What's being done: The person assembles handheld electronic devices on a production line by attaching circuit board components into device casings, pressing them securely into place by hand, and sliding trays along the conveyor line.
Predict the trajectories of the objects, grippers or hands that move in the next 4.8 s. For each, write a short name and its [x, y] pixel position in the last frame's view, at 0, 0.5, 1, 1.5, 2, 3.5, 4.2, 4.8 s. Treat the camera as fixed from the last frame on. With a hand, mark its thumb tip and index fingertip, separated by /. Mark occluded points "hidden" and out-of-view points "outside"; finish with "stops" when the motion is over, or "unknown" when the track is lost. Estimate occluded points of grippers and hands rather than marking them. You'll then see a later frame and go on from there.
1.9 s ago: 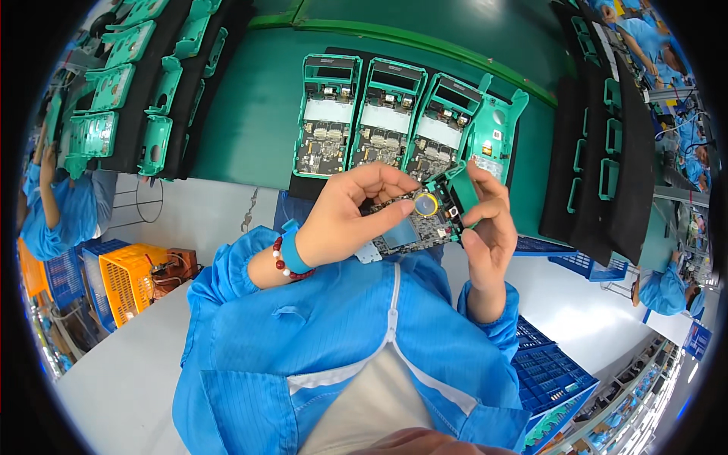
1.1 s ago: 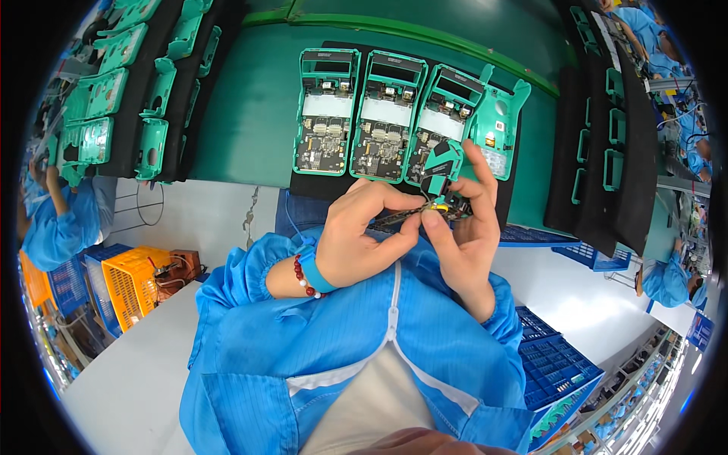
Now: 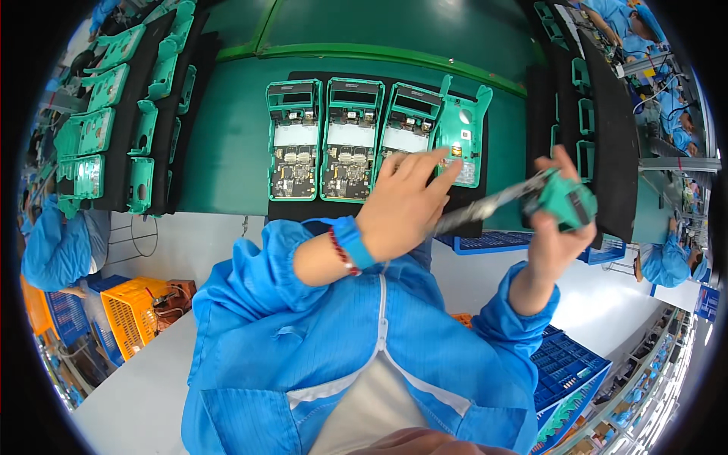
circuit board with green bracket: [512, 197] [467, 183] [450, 180] [450, 173] [475, 182] [462, 216] [432, 218] [422, 202]
green device casing: [461, 131] [461, 131] [461, 131] [452, 179] [474, 204] [440, 256] [434, 224] [428, 224]
left hand: [443, 197]/[460, 165] [416, 232]/[422, 228] [410, 231]/[438, 221] [430, 235]/[457, 213] [432, 236]/[439, 214] [367, 289]/[382, 264] [387, 278]/[404, 270] [371, 265]/[378, 252]
right hand: [526, 222]/[557, 166] [479, 183]/[501, 152] [448, 151]/[482, 120] [452, 133]/[467, 112] [514, 203]/[508, 158] [484, 242]/[492, 187] [469, 187]/[466, 177] [464, 222]/[481, 157]

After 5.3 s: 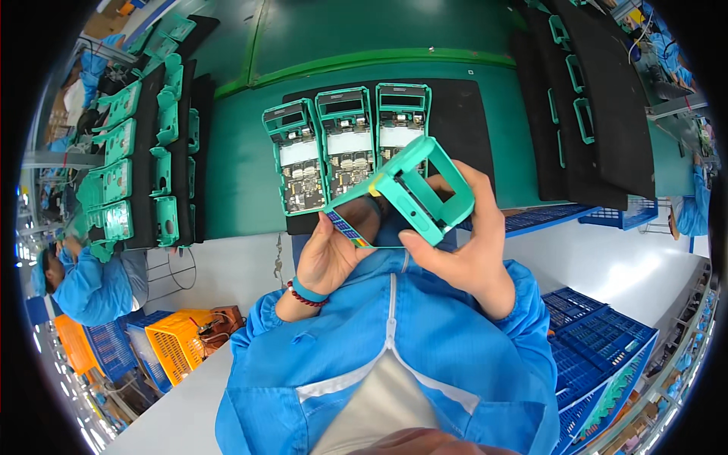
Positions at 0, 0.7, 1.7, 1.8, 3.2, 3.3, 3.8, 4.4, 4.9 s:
circuit board with green bracket: [423, 199] hidden [466, 151] [466, 151] outside outside outside stops
green device casing: [387, 202] [419, 179] [466, 154] [467, 154] outside outside outside stops
black foam tray of assembled devices: [381, 154] [381, 154] [381, 154] [382, 161] [272, 35] [267, 29] [273, 25] stops
black foam tray of green casings: [131, 165] [131, 165] [131, 165] [131, 165] [131, 165] [131, 165] [131, 165] [130, 143] [127, 151]
green device casing: [109, 221] [109, 221] [109, 221] [109, 221] [109, 221] [109, 221] [109, 221] [101, 225] [95, 229]
left hand: [322, 212]/[356, 196] [336, 201]/[367, 187] [297, 185]/[274, 160] [290, 181]/[278, 160] [301, 63]/[309, 58] [293, 55]/[293, 56] [168, 278]/[165, 267] [121, 232]/[124, 217] [129, 232]/[124, 224]
right hand: [403, 241]/[443, 162] [483, 159]/[469, 143] [482, 169]/[502, 142] [487, 167]/[499, 144] [427, 104]/[425, 97] [429, 104]/[427, 98] [410, 110]/[409, 103] [409, 106]/[409, 101] [423, 104]/[422, 97]

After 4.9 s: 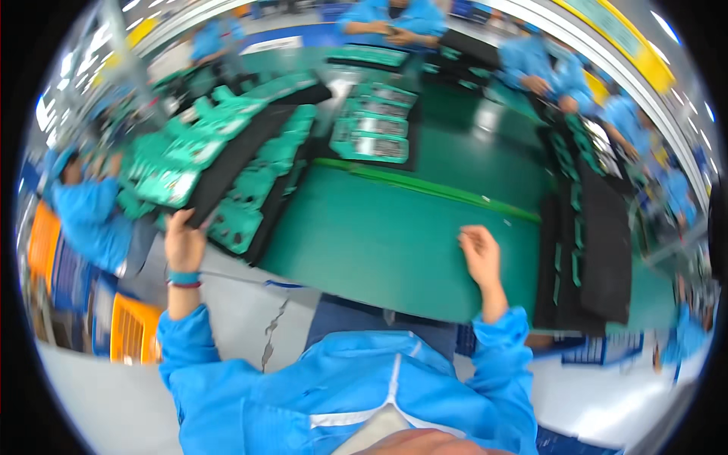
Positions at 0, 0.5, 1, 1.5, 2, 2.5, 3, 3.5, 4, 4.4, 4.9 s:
black foam tray of green casings: [216, 148] [235, 174] [249, 176] [405, 278] [413, 265] [409, 257] [407, 266] [408, 262] [422, 262] stops
green device casing: [166, 184] [181, 198] [176, 209] [347, 260] [370, 230] [360, 224] [362, 230] [361, 228] [378, 233] stops
green device casing: [193, 150] [212, 167] [213, 168] [394, 259] [406, 246] [393, 241] [397, 245] [396, 244] [415, 247] stops
black foam sheet: [606, 245] [606, 245] [606, 245] [606, 245] [606, 245] [629, 267] outside [641, 298] hidden hidden hidden
black foam tray of circuit boards: hidden hidden hidden hidden hidden hidden [592, 271] [592, 271] [577, 262] [561, 248] [561, 248]
circuit board with green bracket: hidden hidden hidden hidden hidden hidden [601, 265] [601, 265] [530, 279] [473, 319] [477, 315]
circuit board with green bracket: hidden hidden hidden hidden hidden hidden [603, 234] [603, 234] [564, 229] [536, 225] [536, 225]
left hand: [182, 213]/[180, 203] [203, 233]/[198, 208] [201, 253]/[192, 221] [332, 301]/[331, 261] [337, 255]/[336, 230] [327, 248]/[325, 227] [329, 253]/[330, 231] [327, 254]/[326, 228] [348, 261]/[345, 233] [354, 268]/[360, 236] [390, 291]/[401, 271]
right hand: [462, 237]/[463, 231] [402, 246]/[400, 232] [396, 257]/[391, 245] [485, 282]/[490, 259] [605, 313]/[596, 317] [621, 311]/[614, 306] outside [641, 330]/[629, 320] [613, 314]/[617, 311] [462, 332]/[506, 290] [462, 332]/[483, 293]

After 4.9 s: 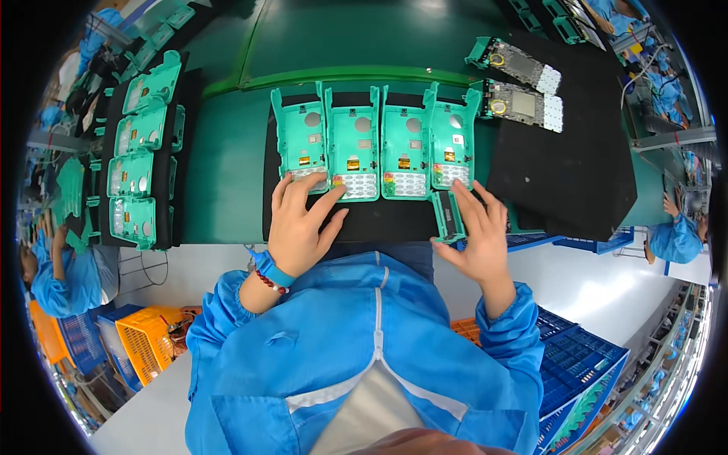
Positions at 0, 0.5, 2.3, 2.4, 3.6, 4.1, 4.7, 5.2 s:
green device casing: [301, 142] [301, 142] [301, 142] [301, 142] [301, 142] [301, 142] [301, 142] [291, 194]
circuit board with green bracket: [453, 216] [428, 223] [357, 237] [354, 239] [358, 127] [306, 170] [309, 170] [298, 188]
left hand: [336, 214]/[341, 187] [354, 216]/[345, 199] [355, 277]/[362, 216] [356, 270]/[357, 209] [311, 235]/[312, 222] [304, 246]/[308, 233] [311, 240]/[315, 215] [286, 253]/[298, 232]
right hand: [436, 242]/[455, 192] [414, 254]/[419, 201] [388, 268]/[373, 213] [389, 268]/[377, 209] [378, 123]/[389, 92] [302, 158]/[318, 120] [313, 125]/[317, 98] [335, 167]/[337, 116]

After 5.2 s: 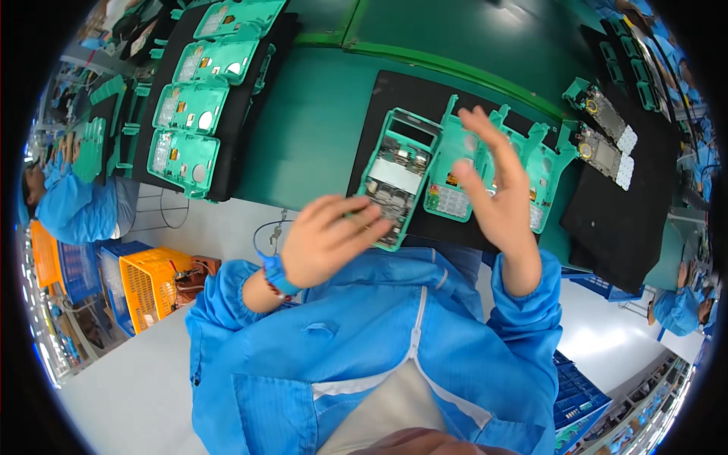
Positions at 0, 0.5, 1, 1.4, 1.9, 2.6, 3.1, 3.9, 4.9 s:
green device casing: [396, 182] [361, 214] [364, 208] [376, 208] [380, 156] [392, 156] stops
circuit board with green bracket: [397, 176] [397, 208] [407, 201] [406, 202] [376, 151] [392, 150] [398, 151] stops
circuit board with green bracket: [601, 154] [601, 154] [601, 154] [601, 154] [601, 154] [601, 150] [434, 197] [448, 231] [451, 245]
left hand: [360, 238]/[383, 220] [300, 221]/[329, 205] [294, 213]/[326, 201] [314, 214]/[346, 199] [354, 214]/[370, 194] [376, 216]/[388, 195] [396, 173]/[456, 182] [440, 255]/[445, 192] [436, 271]/[443, 206]
right hand: [451, 169]/[465, 119] [374, 234]/[417, 178] [388, 226]/[423, 177] [392, 227]/[432, 188] [588, 186]/[587, 174] [634, 171]/[625, 167] [446, 266]/[446, 251] [459, 244]/[471, 226] [480, 258]/[503, 189]

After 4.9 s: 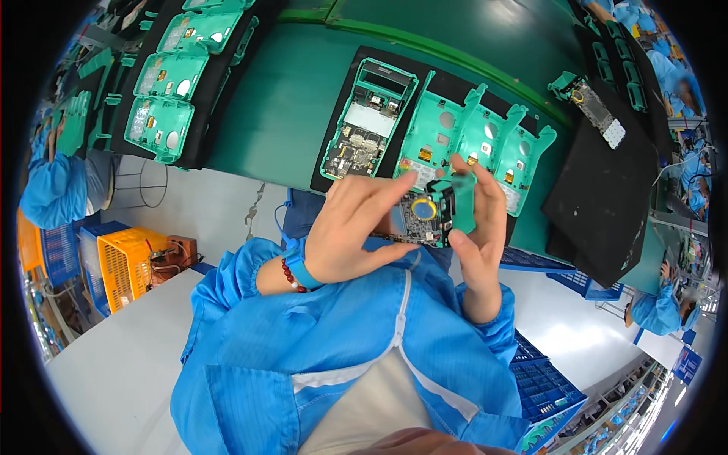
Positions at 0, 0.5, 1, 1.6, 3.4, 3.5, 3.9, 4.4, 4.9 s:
green device casing: [432, 136] [432, 136] [432, 136] [432, 136] [432, 136] [432, 136] [428, 155] [380, 166] [368, 190]
circuit board with green bracket: [419, 216] [418, 231] [455, 151] [432, 154] [425, 156] [426, 157] [429, 150] [436, 154] [408, 182]
left hand: [404, 246]/[411, 174] [410, 268]/[425, 197] [387, 218]/[394, 210] [386, 219]/[388, 213] [398, 217]/[419, 198] [398, 217]/[420, 198] [396, 214]/[424, 194] [287, 172]/[331, 162] [298, 196]/[333, 196]
right hand: [450, 232]/[477, 163] [433, 278]/[482, 183] [476, 154]/[501, 124] [429, 153]/[455, 112] [451, 204]/[442, 189] [454, 202]/[445, 186] [455, 189]/[447, 180] [406, 199]/[441, 149] [391, 217]/[438, 168]

